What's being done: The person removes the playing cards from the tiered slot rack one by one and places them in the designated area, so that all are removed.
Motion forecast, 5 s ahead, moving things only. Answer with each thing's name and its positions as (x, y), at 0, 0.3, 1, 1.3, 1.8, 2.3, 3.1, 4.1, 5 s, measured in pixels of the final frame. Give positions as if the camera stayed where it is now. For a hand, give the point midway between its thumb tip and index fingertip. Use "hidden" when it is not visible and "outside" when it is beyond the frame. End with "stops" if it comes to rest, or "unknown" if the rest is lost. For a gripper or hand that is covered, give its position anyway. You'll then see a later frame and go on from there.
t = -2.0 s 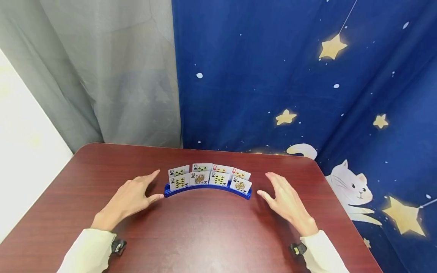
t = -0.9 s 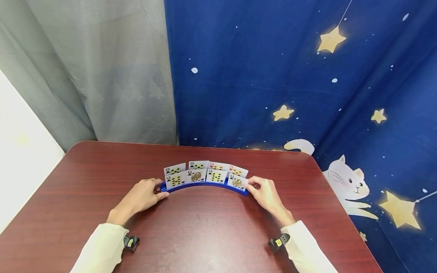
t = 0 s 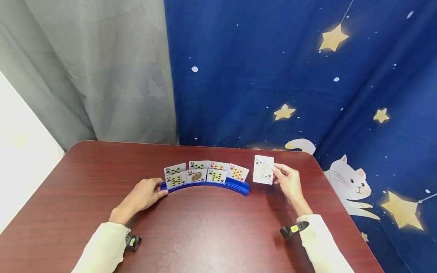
jack of spades playing card: (264, 170) (261, 178) (260, 182) (260, 182) (256, 182) stops
right hand: (268, 167) (266, 175) (263, 179) (264, 179) (265, 174) (250, 170) (223, 181) (220, 180) (220, 179)

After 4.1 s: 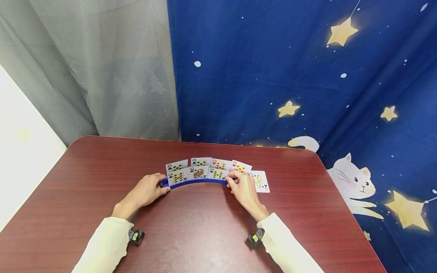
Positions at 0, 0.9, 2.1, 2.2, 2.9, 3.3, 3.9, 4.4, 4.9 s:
nine of spades playing card: (218, 174) (218, 174) (219, 172) (219, 172) (225, 170) (231, 167) (243, 163) (251, 162) (261, 160)
right hand: (222, 178) (222, 176) (224, 174) (224, 174) (231, 171) (237, 167) (249, 162) (258, 160) (268, 158)

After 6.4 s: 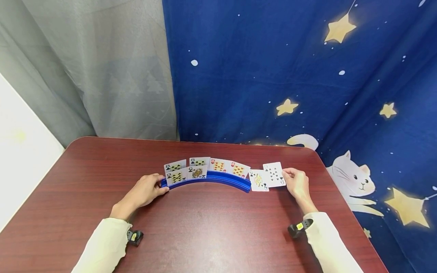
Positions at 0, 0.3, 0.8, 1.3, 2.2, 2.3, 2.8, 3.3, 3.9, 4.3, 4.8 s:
right hand: (280, 172) (282, 175) (282, 177) (283, 178) (258, 160) (253, 160) (232, 167) (216, 175) (207, 176) (203, 174) (202, 173)

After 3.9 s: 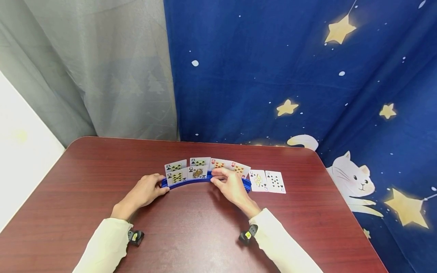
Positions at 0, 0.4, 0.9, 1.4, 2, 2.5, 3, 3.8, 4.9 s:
queen of spades playing card: (197, 173) (197, 173) (197, 173) (197, 174) (200, 173) (210, 171) (224, 165) (245, 160) (271, 164)
right hand: (207, 176) (203, 174) (202, 173) (202, 173) (206, 172) (216, 170) (230, 165) (252, 158) (278, 160)

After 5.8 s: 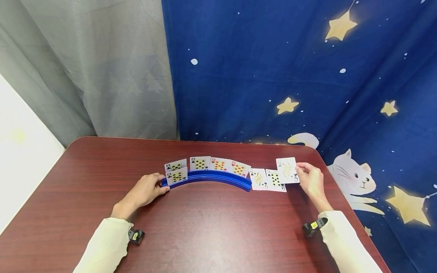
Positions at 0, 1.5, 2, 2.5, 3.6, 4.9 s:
queen of spades playing card: (287, 171) (294, 180) stops
right hand: (294, 166) (300, 177) (300, 176) (297, 170) (249, 162) (184, 175)

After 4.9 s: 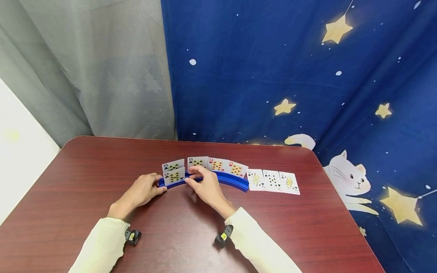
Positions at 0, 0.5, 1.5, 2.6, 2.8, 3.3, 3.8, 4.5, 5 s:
ten of clubs playing card: (174, 177) (174, 177) (173, 177) (200, 164) (206, 162) (222, 157) (235, 154) (253, 153) (261, 154)
right hand: (182, 175) (178, 174) (178, 173) (207, 164) (212, 162) (227, 158) (241, 154) (258, 152) (267, 153)

